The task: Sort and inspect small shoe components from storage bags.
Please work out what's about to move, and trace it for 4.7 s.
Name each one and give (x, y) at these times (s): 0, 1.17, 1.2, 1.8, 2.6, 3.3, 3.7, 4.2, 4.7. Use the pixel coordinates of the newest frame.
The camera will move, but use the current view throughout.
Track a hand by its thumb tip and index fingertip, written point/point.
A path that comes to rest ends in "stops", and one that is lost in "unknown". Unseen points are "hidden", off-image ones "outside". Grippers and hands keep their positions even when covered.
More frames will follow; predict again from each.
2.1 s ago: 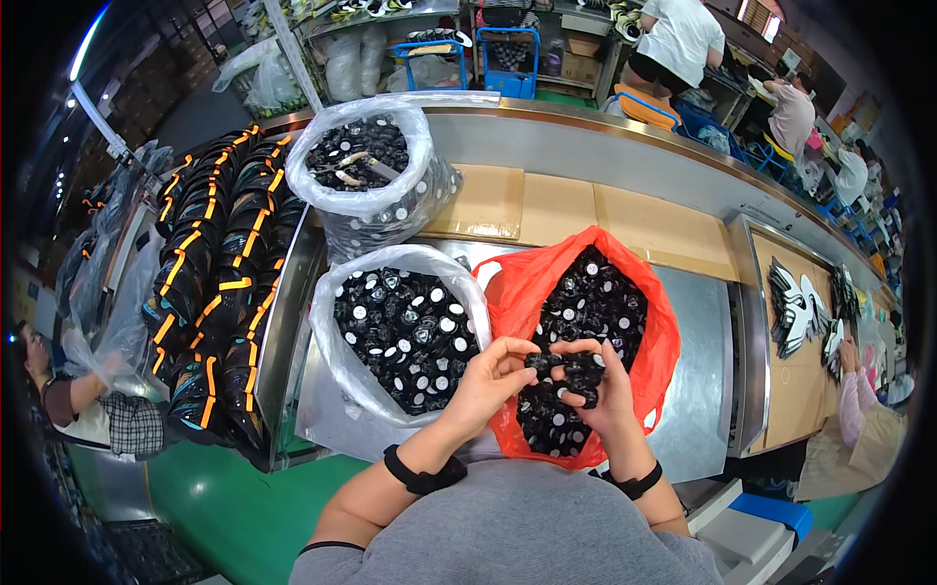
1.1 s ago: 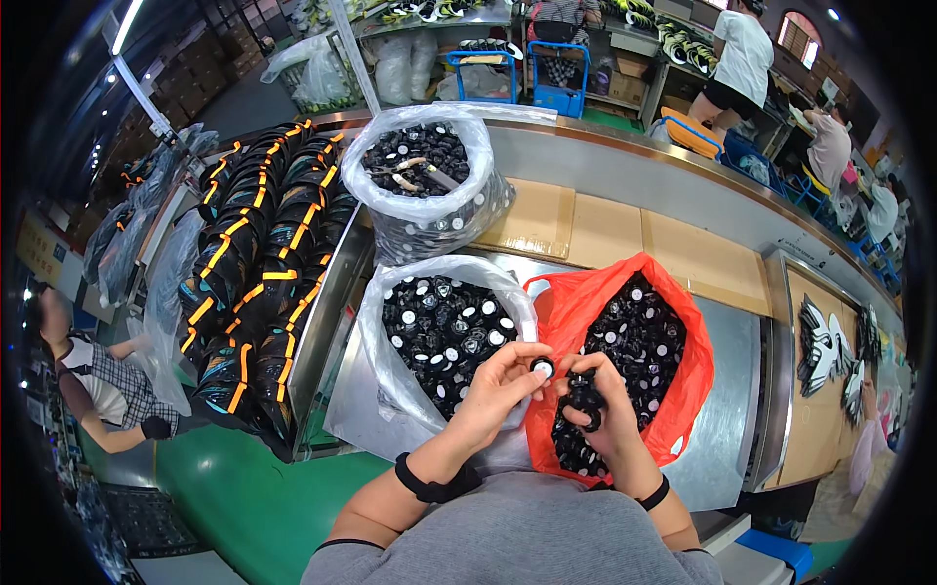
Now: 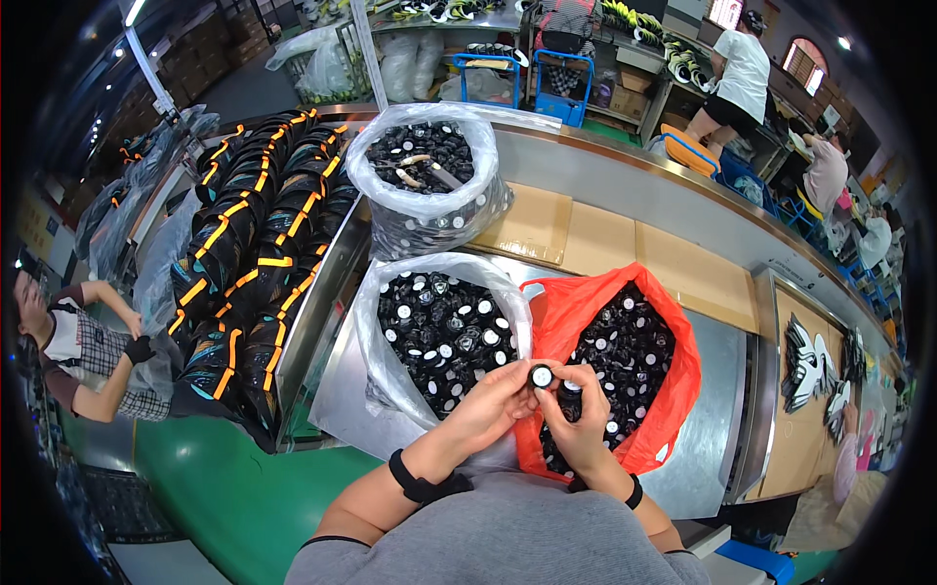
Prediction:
black dial with white center: hidden hidden hidden (555, 387) (538, 380) (533, 380) hidden hidden hidden
black dial with white center: hidden hidden hidden hidden hidden hidden hidden (553, 390) (537, 378)
left hand: (524, 366)/(549, 363) (523, 379)/(542, 361) (523, 380)/(541, 361) (510, 380)/(511, 365) (523, 372)/(544, 367) (516, 378)/(534, 368) (486, 359)/(486, 338) (545, 396)/(551, 379) (525, 374)/(535, 361)
right hand: (542, 390)/(557, 374) (541, 392)/(554, 379) (540, 391)/(553, 379) (537, 393)/(560, 345) (536, 397)/(546, 375) (534, 394)/(546, 380) (537, 391)/(554, 353) (533, 399)/(556, 343) (537, 391)/(546, 372)

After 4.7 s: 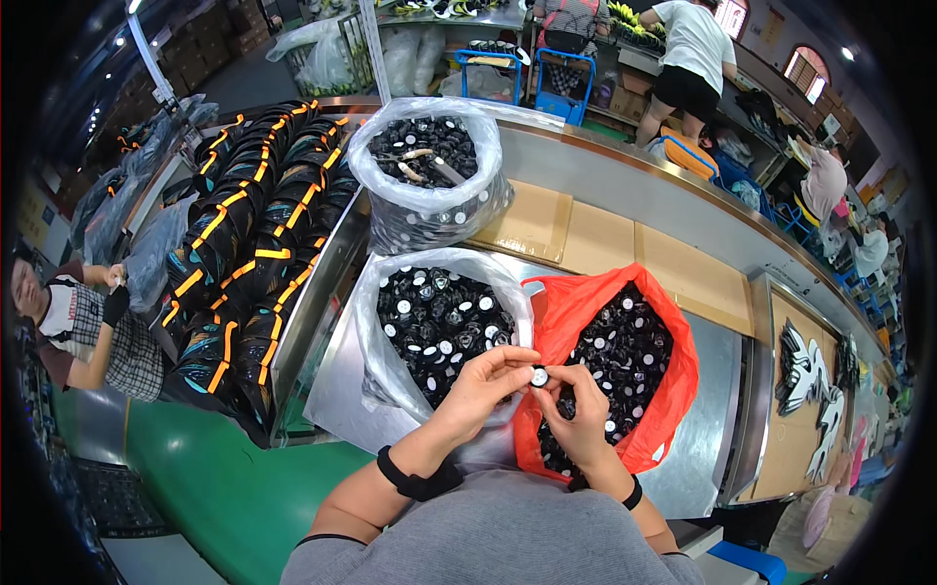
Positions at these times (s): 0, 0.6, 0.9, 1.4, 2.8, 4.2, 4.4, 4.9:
left hand: (527, 371)/(536, 358) (521, 365)/(549, 370) (516, 362)/(547, 365) (522, 382)/(537, 365) (532, 375)/(541, 361) (518, 381)/(535, 363) (516, 381)/(529, 361) (501, 377)/(501, 337)
right hand: (538, 389)/(549, 370) (539, 391)/(554, 375) (536, 391)/(551, 375) (537, 390)/(553, 377) (544, 385)/(549, 370) (537, 388)/(551, 376) (534, 387)/(547, 374) (562, 361)/(541, 347)

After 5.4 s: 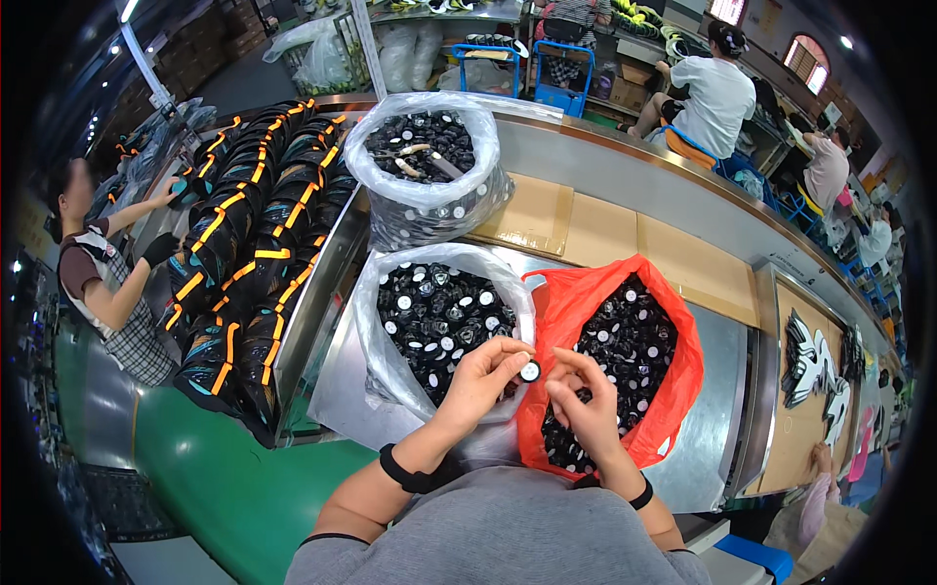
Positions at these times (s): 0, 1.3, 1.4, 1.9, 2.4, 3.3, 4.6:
black dial with white center: (530, 371) (542, 378) (543, 378) (538, 377) (470, 339) hidden hidden
left hand: (524, 358)/(533, 353) (524, 372)/(548, 364) (518, 373)/(545, 362) (520, 374)/(543, 359) (458, 343)/(466, 324) (532, 379)/(537, 363) (518, 359)/(546, 357)
right hand: (549, 382)/(548, 354) (539, 390)/(555, 373) (540, 389)/(557, 373) (539, 388)/(552, 371) (578, 349)/(554, 345) (546, 382)/(545, 365) (538, 390)/(555, 377)

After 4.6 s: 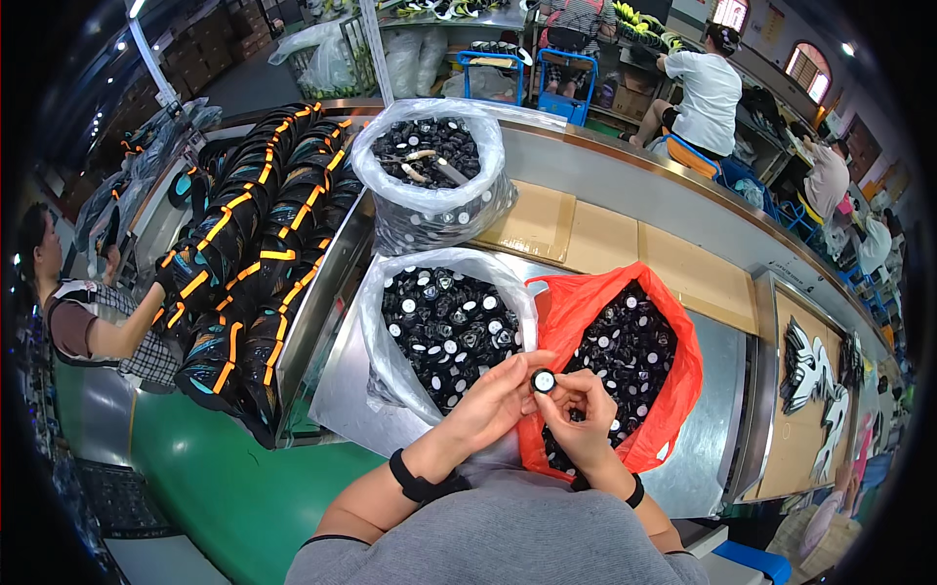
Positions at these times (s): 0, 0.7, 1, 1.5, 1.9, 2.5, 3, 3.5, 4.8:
black dial with white center: (543, 380) (525, 368) hidden hidden hidden hidden hidden hidden hidden
left hand: (521, 362)/(549, 360) (509, 364)/(522, 346) (566, 420)/(568, 396) (533, 373)/(545, 363) (536, 377)/(547, 360) (533, 364)/(558, 365) (522, 366)/(551, 368) (519, 376)/(543, 364) (538, 394)/(555, 382)
right hand: (540, 393)/(557, 380) (536, 386)/(550, 367) (580, 343)/(554, 341) (553, 388)/(552, 360) (546, 389)/(557, 370) (542, 391)/(554, 376) (538, 396)/(553, 377) (535, 394)/(549, 378) (586, 385)/(592, 374)

